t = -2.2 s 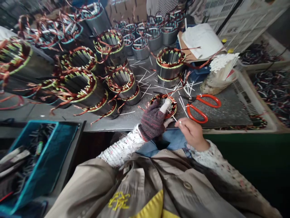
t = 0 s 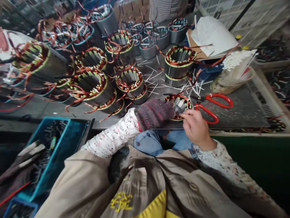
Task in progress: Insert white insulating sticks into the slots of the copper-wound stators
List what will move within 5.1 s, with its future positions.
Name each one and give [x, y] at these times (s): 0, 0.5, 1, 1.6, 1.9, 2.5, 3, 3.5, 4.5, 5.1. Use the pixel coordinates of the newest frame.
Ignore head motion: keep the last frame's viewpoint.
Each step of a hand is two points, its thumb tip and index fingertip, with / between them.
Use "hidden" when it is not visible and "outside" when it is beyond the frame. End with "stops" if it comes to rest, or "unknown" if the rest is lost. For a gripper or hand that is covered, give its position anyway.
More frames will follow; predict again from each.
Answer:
copper-wound stator: [178, 107] [176, 108] [170, 108] [172, 107] [172, 107] [169, 107] [169, 108] [172, 107] [173, 109] [173, 109]
white insulating stick: hidden hidden [215, 108] [188, 126] [185, 120] [182, 116] [184, 116] [182, 117] [190, 120] hidden
left hand: [173, 114]/[170, 114] [178, 122]/[173, 119] [183, 118]/[181, 115] [181, 119]/[182, 101] [177, 117]/[179, 99] [179, 116]/[183, 115] [180, 116]/[184, 115] [180, 118]/[184, 115] [181, 120]/[176, 120] [183, 125]/[179, 112]
right hand: [183, 120]/[176, 116] [226, 75]/[229, 74] [223, 107]/[216, 106] [197, 132]/[192, 137] [186, 118]/[182, 123] [184, 116]/[185, 122] [185, 115]/[186, 123] [181, 116]/[185, 124] [208, 116]/[209, 130] [205, 111]/[202, 106]

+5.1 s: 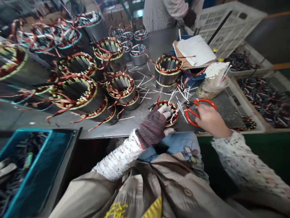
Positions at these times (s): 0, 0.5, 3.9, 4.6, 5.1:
copper-wound stator: [165, 114] [162, 116] [115, 74] stops
copper-wound stator: [168, 70] [168, 70] hidden [165, 112] [163, 112]
red-handled scissors: [196, 109] hidden [188, 111] [193, 108] [193, 108]
left hand: [175, 130]/[171, 117] [168, 132]/[161, 122] unknown

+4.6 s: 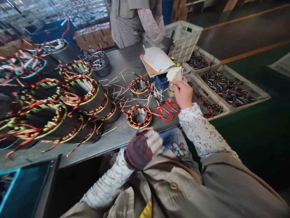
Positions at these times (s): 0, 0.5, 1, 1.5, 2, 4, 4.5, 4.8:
white insulating stick: hidden hidden [162, 114] [156, 130] [151, 123] hidden hidden hidden
left hand: [157, 144]/[157, 140] [151, 124]/[147, 122] [150, 126]/[144, 112] [149, 125]/[143, 111] [146, 122]/[146, 115] [151, 130]/[156, 124] unknown
right hand: [174, 85]/[170, 85] [173, 85]/[173, 84] [168, 116]/[166, 116] [169, 141]/[167, 146] [150, 122]/[152, 126] unknown

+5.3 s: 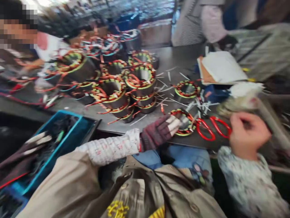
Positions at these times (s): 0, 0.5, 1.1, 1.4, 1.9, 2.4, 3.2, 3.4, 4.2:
copper-wound stator: [181, 122] [181, 123] [181, 122] [183, 122] [182, 121] [181, 121] [189, 125] [189, 124] [186, 123]
white insulating stick: hidden hidden [197, 143] [192, 135] [191, 133] [199, 134] [197, 121] [197, 121] hidden
left hand: [172, 133]/[179, 128] [190, 140]/[184, 130] [187, 136]/[190, 119] [186, 131]/[191, 116] [187, 133]/[191, 129] [189, 134]/[187, 131] [184, 133]/[181, 130] [183, 128]/[182, 128] [187, 136]/[181, 133]
right hand: [229, 119]/[230, 121] [243, 97]/[246, 98] [205, 154]/[203, 161] [193, 135]/[190, 138] [189, 131]/[191, 137] [208, 144]/[200, 150] [193, 140]/[188, 134] [192, 138]/[185, 131] [237, 99]/[238, 100]

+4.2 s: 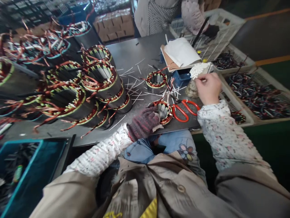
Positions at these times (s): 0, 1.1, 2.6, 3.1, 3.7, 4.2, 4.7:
copper-wound stator: [160, 113] [156, 113] [155, 112] stops
white insulating stick: hidden [171, 134] [175, 139] [175, 137] [172, 130] [166, 124] [167, 128]
left hand: [163, 125]/[158, 124] [162, 125]/[163, 108] [162, 123]/[162, 110] [162, 123]/[166, 114] [162, 124]/[162, 119] [162, 123]/[163, 109] [162, 120]/[165, 113]
right hand: [195, 80]/[196, 81] [181, 143]/[176, 148] [173, 132]/[174, 135] [170, 135]/[171, 125] [167, 128]/[170, 134] [164, 124]/[168, 131] [162, 120]/[166, 122]

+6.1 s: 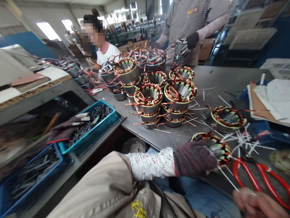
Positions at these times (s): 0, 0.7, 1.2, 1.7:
copper-wound stator: [212, 149] [207, 143] [202, 142] [200, 141]
red-handled scissors: [256, 177] [253, 171] [256, 177] [253, 175]
left hand: [216, 172]/[212, 166] [212, 162]/[208, 150] [207, 163]/[204, 152] [208, 161]/[207, 150]

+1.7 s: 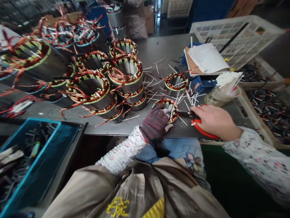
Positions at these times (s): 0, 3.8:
copper-wound stator: [165, 111] [158, 94]
copper-wound stator: [176, 85] [168, 113]
left hand: [173, 125]/[171, 117] [177, 126]/[175, 122]
right hand: [195, 118]/[192, 111] [192, 138]/[196, 141]

